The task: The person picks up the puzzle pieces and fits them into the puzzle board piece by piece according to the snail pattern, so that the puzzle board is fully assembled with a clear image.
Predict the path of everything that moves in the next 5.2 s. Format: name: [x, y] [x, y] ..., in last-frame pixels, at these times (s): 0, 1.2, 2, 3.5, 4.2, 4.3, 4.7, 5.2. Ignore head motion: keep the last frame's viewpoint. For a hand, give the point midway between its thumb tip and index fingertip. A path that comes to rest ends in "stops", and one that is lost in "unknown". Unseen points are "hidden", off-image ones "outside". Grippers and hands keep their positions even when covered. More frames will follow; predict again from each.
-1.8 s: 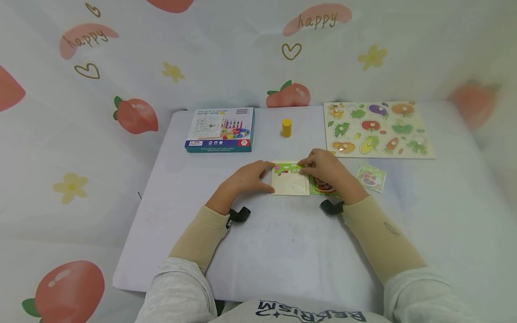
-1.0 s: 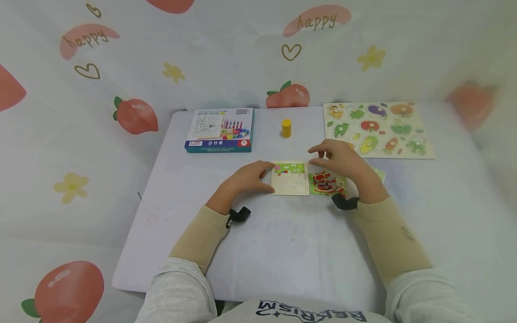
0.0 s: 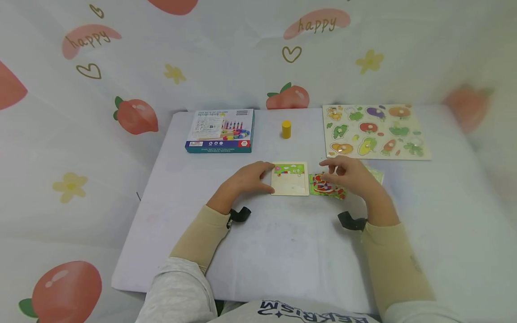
green and red puzzle piece (upper snail shell): [317, 179] [317, 178] [327, 162] [283, 168] [281, 175] stops
right hand: [320, 173] [316, 178] [328, 163] [283, 169] [280, 177] stops

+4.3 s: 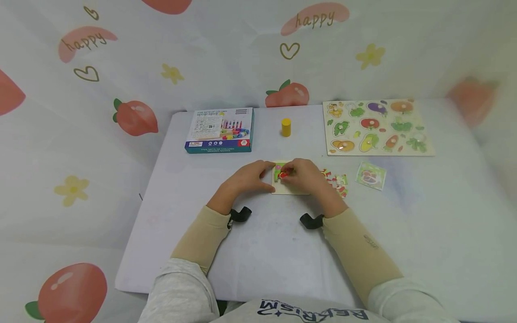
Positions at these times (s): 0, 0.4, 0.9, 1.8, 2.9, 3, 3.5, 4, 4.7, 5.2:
red and white striped center puzzle piece: [330, 177] [330, 177] [330, 177] [330, 177] [330, 177] [330, 177] [330, 177] [327, 176] [329, 169] [333, 158]
right hand: [280, 177] [281, 178] [280, 180] [286, 168] [320, 161] [324, 162] [330, 174] [328, 177] [331, 170] [336, 160]

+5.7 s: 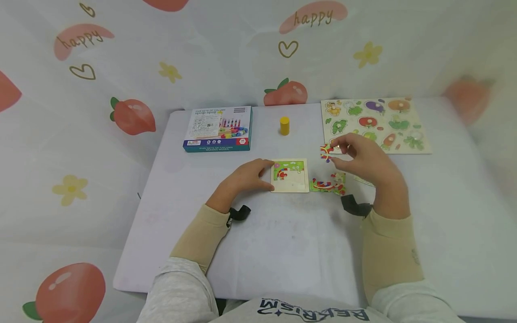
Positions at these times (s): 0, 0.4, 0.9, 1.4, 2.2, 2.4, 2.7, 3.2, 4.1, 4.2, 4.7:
red and white striped center puzzle piece: [327, 153] [312, 155] [296, 164] [290, 173] stops
right hand: [330, 155] [317, 158] [300, 166] [293, 174] [288, 175] [285, 176] [286, 177] [285, 176] [304, 158] [309, 157] [331, 155]

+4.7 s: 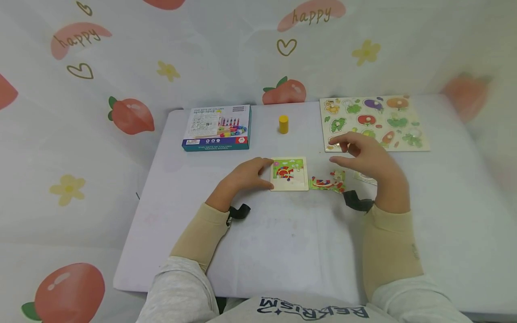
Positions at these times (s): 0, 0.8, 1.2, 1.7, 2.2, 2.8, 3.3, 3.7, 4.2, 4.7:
pale green and cream puzzle piece: [338, 175] [338, 175] [338, 174] [337, 172] [337, 165] [342, 149] [332, 148] [319, 154] [305, 162] [299, 171]
right hand: [330, 153] [345, 166] [343, 173] [341, 173] [341, 168] [345, 153] [340, 150] [325, 155] [310, 163] [300, 171]

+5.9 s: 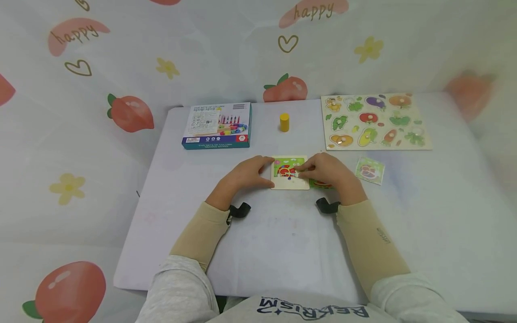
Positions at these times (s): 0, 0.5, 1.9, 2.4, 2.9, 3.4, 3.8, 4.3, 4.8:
green corner puzzle piece with red arc: [316, 184] [316, 184] [316, 184] [316, 184] [316, 184] [316, 182] [316, 182] [318, 178] [318, 168]
right hand: [295, 174] [295, 173] [306, 161] [317, 172] [319, 185] [315, 185] [316, 185] [318, 179] [317, 171]

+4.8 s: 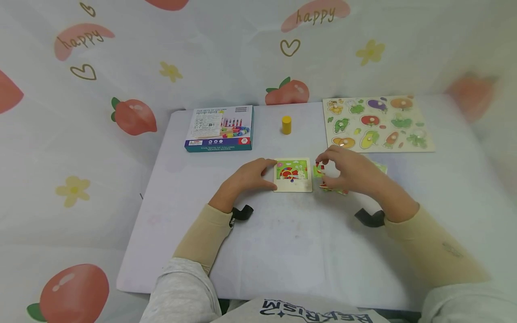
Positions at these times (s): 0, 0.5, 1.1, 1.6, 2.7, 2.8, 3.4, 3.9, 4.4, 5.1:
green corner puzzle piece with red arc: [320, 170] [305, 166] [287, 170] [283, 181] stops
right hand: [320, 173] [303, 167] [281, 174] [281, 182] [280, 187] [279, 186] [281, 179] [296, 175] [320, 176] [332, 188]

